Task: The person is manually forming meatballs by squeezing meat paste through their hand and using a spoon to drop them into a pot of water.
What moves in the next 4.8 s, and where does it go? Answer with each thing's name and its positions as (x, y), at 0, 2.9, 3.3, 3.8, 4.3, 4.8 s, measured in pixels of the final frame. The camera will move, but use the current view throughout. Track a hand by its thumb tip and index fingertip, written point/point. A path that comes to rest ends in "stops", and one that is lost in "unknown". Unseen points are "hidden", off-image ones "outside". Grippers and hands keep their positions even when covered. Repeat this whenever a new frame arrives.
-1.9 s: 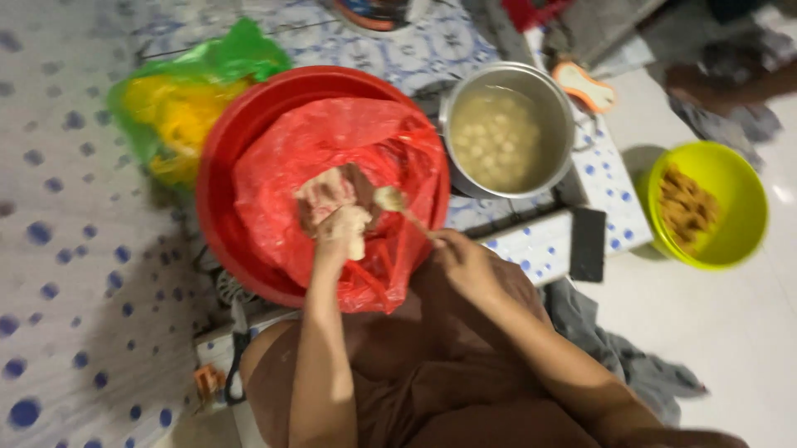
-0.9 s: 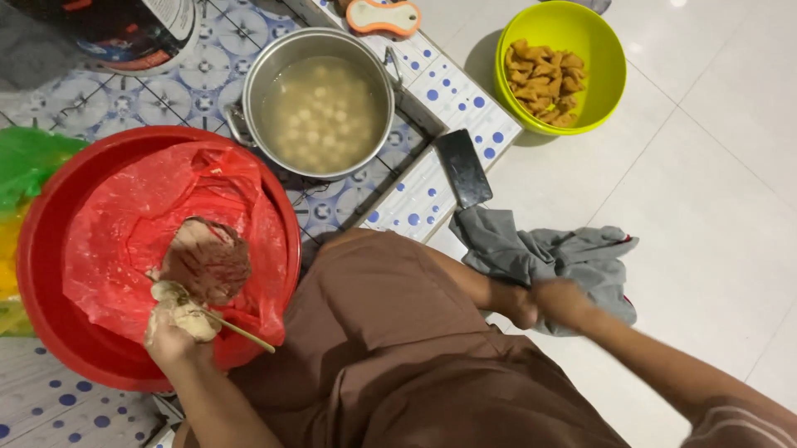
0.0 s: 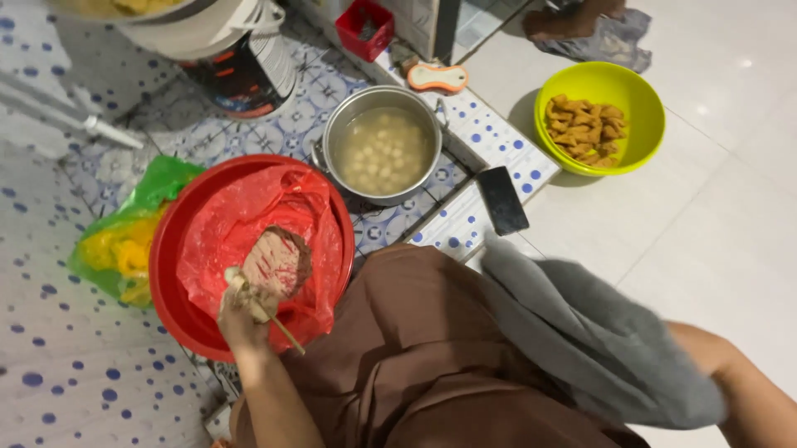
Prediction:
gold spoon: (270, 316) (262, 323) (258, 317) (289, 282) (279, 252) (391, 198)
grey cloth: (598, 342) (699, 333) (548, 323) hidden hidden hidden
handful of meat paste: (253, 300) (248, 300) (242, 291) (263, 256) (272, 265) (264, 266)
left hand: (233, 286)/(238, 274) (224, 284)/(235, 286) (226, 280)/(238, 270) (262, 249)/(263, 251) (276, 243)/(271, 245) (273, 248)/(259, 251)
right hand: (641, 371)/(627, 380) (680, 362)/(657, 350) (537, 302)/(535, 308) (316, 302)/(327, 301) (313, 274)/(307, 278) (404, 235)/(394, 228)

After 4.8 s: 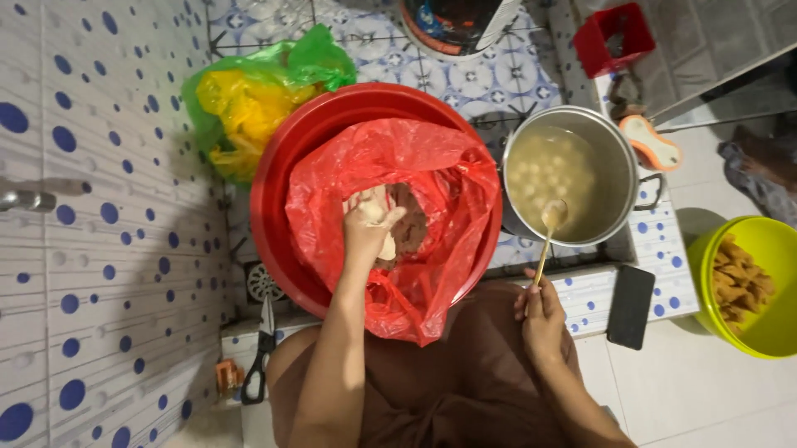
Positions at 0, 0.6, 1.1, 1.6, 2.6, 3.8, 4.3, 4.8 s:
gold spoon: (548, 239) (530, 232) (529, 232) (528, 231) (521, 233) (415, 221) (405, 231) (510, 200)
handful of meat paste: (376, 218) (377, 225) (381, 222) (380, 225) (385, 230) (389, 238) (381, 235) (386, 224)
pale meatball: hidden hidden hidden hidden hidden (384, 223) (383, 223) (497, 181)
left hand: (398, 207)/(379, 198) (402, 220)/(384, 209) (410, 214)/(396, 201) (395, 209)/(394, 214) (415, 223)/(400, 210) (416, 229)/(398, 220) (400, 227)/(394, 220) (407, 224)/(397, 230)
right hand: (535, 285)/(527, 270) (526, 278)/(515, 267) (525, 278)/(515, 266) (524, 279)/(513, 267) (520, 278)/(513, 263) (455, 247)/(440, 239) (441, 259)/(425, 248) (532, 233)/(526, 233)

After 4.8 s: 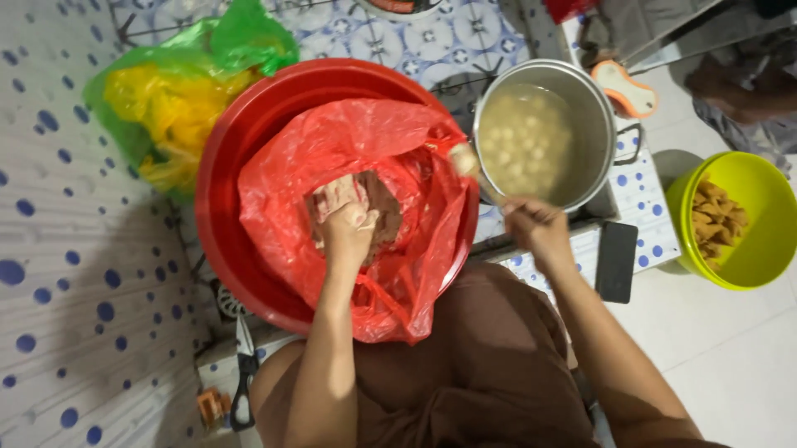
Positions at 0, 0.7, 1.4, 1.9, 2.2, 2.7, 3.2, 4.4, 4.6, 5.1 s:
gold spoon: (479, 178) (517, 124) (406, 256) (414, 239) (446, 192) (729, 214) hidden (511, 172) (485, 194) (455, 201)
handful of meat paste: (352, 219) (351, 220) (354, 241) (369, 224) (337, 213) (344, 210) (349, 222) stops
pale meatball: (463, 159) (500, 119) hidden hidden hidden hidden hidden hidden hidden hidden
left hand: (375, 215)/(365, 223) (376, 217)/(364, 230) (339, 202)/(328, 206) (408, 222)/(387, 199) (356, 200)/(346, 197) (336, 191)/(344, 208) (376, 213)/(359, 205) (377, 211)/(371, 201) (382, 219)/(368, 209) (367, 214)/(359, 207)
right hand: (507, 210)/(500, 212) (534, 147)/(526, 135) (441, 269)/(429, 266) (447, 254)/(435, 248) (473, 230)/(463, 228) (583, 340)/(584, 353) (494, 220)/(503, 231) (533, 252)/(529, 251) (504, 256)/(493, 258) (473, 247)/(461, 255)

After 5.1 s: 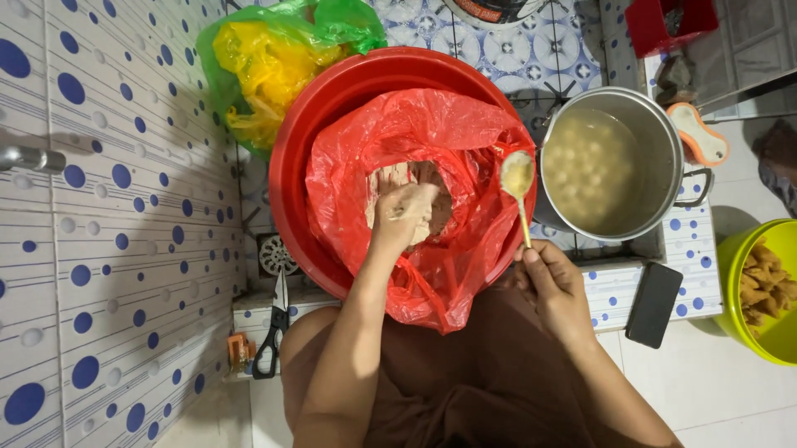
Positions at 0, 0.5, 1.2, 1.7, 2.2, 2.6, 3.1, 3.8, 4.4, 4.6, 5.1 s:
gold spoon: (522, 204) (500, 207) (459, 207) (447, 216) (505, 217) (588, 210) (494, 224) (465, 241) (495, 223) stops
pale meatball: hidden (410, 202) (420, 207) (416, 204) (489, 193) (572, 199) hidden hidden hidden hidden hidden
left hand: (427, 202)/(420, 195) (443, 208)/(422, 211) (446, 220)/(438, 209) (434, 216)/(428, 209) (426, 209)/(421, 212) (423, 207)/(416, 213) (429, 192)/(411, 201) (445, 203)/(438, 195) (410, 180)/(402, 180) (414, 184)/(411, 182) (433, 198)/(419, 200)
right hand: (531, 252)/(517, 258) (515, 250)/(499, 256) (496, 242)/(485, 231) (482, 249)/(466, 238) (532, 248)/(525, 238) (597, 238)/(595, 229) (529, 251)/(521, 244) (492, 265)/(481, 255) (509, 262)/(507, 247) (513, 257)/(509, 242) (511, 254)/(506, 241)

